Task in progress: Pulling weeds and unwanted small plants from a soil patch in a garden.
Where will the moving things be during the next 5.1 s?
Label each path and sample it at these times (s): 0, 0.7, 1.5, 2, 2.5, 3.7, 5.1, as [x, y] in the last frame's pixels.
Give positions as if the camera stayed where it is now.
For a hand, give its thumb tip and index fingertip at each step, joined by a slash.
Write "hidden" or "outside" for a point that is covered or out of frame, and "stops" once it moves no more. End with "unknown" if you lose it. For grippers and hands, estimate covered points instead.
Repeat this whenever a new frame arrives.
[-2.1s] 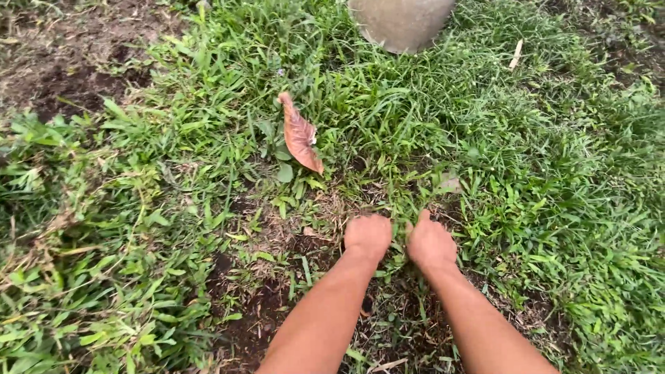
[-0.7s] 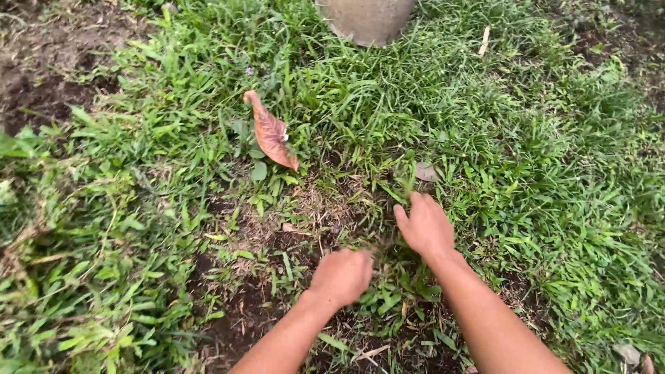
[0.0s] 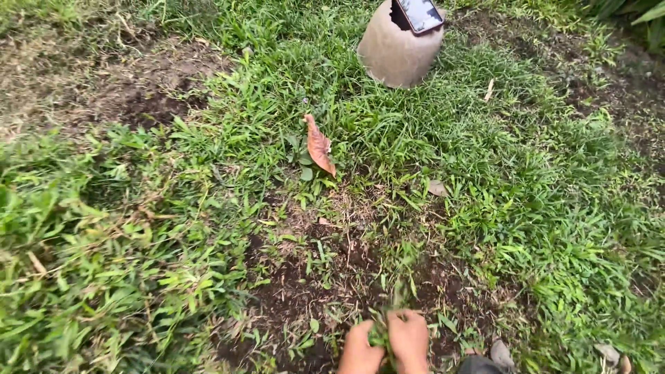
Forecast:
long leafy weed with roots: hidden hidden hidden hidden hidden [344, 190] [332, 226]
large curled orange-brown leaf: [319, 146] [319, 146] [319, 146] [319, 146] [319, 146] [319, 146] [332, 153]
left hand: [382, 343]/[385, 329] [250, 272]/[257, 273] [327, 289]/[334, 284] [325, 298]/[331, 293] [322, 306]/[330, 299] [341, 221]/[342, 225] [334, 324]/[333, 315]
right hand: [391, 316]/[392, 314] [401, 242]/[409, 231] [400, 257]/[403, 262] [379, 238]/[381, 244] [375, 239]/[382, 237] [418, 256]/[415, 256] [338, 284]/[332, 294]

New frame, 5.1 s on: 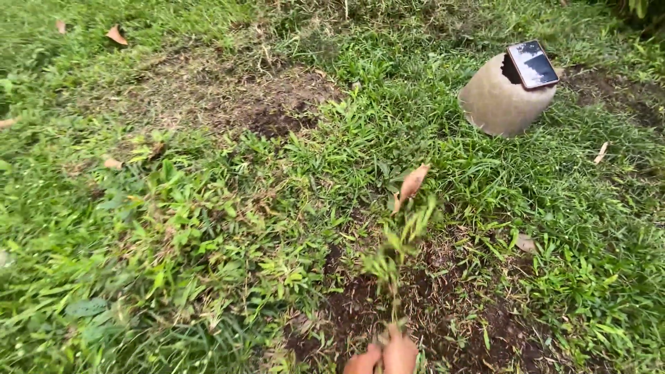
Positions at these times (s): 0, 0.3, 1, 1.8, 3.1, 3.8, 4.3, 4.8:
long leafy weed with roots: [398, 255] [391, 274] [294, 235] stops
small tuft of grass weeds: hidden hidden hidden hidden [541, 281] [535, 304] [546, 280] [531, 302]
right hand: [393, 313]/[385, 322] [366, 333]/[361, 328] [380, 317]/[373, 314] outside [544, 281]/[529, 293] [547, 301]/[535, 315] [551, 283]/[555, 293] [544, 278]/[546, 306]

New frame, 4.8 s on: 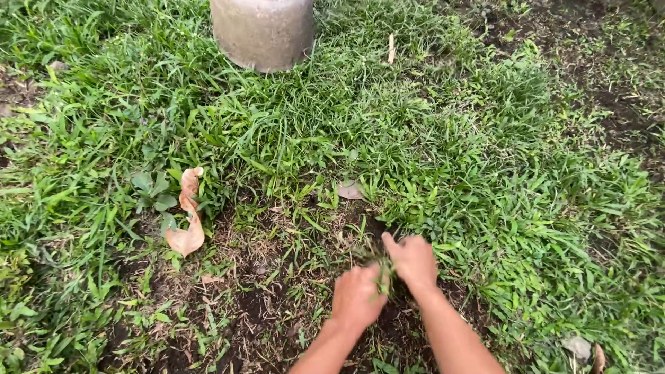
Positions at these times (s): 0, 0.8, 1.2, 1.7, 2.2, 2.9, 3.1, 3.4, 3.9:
small tuft of grass weeds: [382, 270] [386, 255] [283, 260] hidden hidden hidden hidden hidden hidden
clump of grass weeds with soil: hidden hidden hidden hidden [270, 212] [268, 243] [276, 207] [297, 189] [307, 192]
left hand: [381, 281]/[381, 281] [368, 255]/[365, 261] [274, 266]/[276, 265] [239, 257]/[241, 255] [250, 220]/[228, 199] [243, 240]/[249, 245] [261, 201]/[265, 201] [283, 196]/[283, 198] [302, 207]/[305, 210]
right hand: [388, 232]/[402, 258] [413, 251]/[416, 269] [292, 255]/[285, 258] [297, 275]/[297, 267] [282, 231]/[298, 231] [291, 228]/[308, 242] [291, 202]/[292, 199] [308, 215]/[306, 214] [317, 195]/[321, 203]

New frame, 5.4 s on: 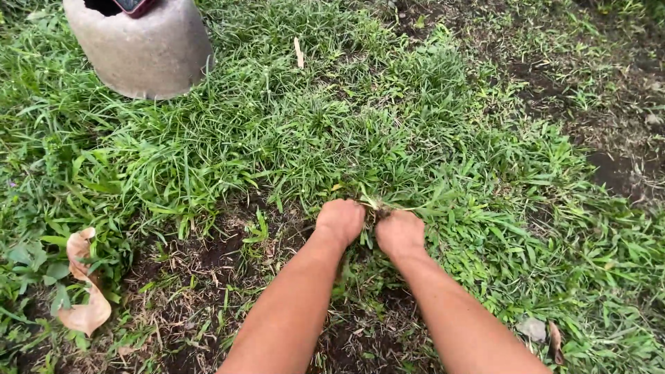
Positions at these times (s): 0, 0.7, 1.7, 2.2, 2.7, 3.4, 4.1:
clump of grass weeds with soil: [374, 208] [347, 260] outside hidden hidden hidden hidden
left hand: [354, 216]/[350, 221] [351, 289]/[338, 287] outside outside outside outside outside
right hand: [388, 232]/[391, 231] [365, 258]/[385, 278] outside outside outside outside outside

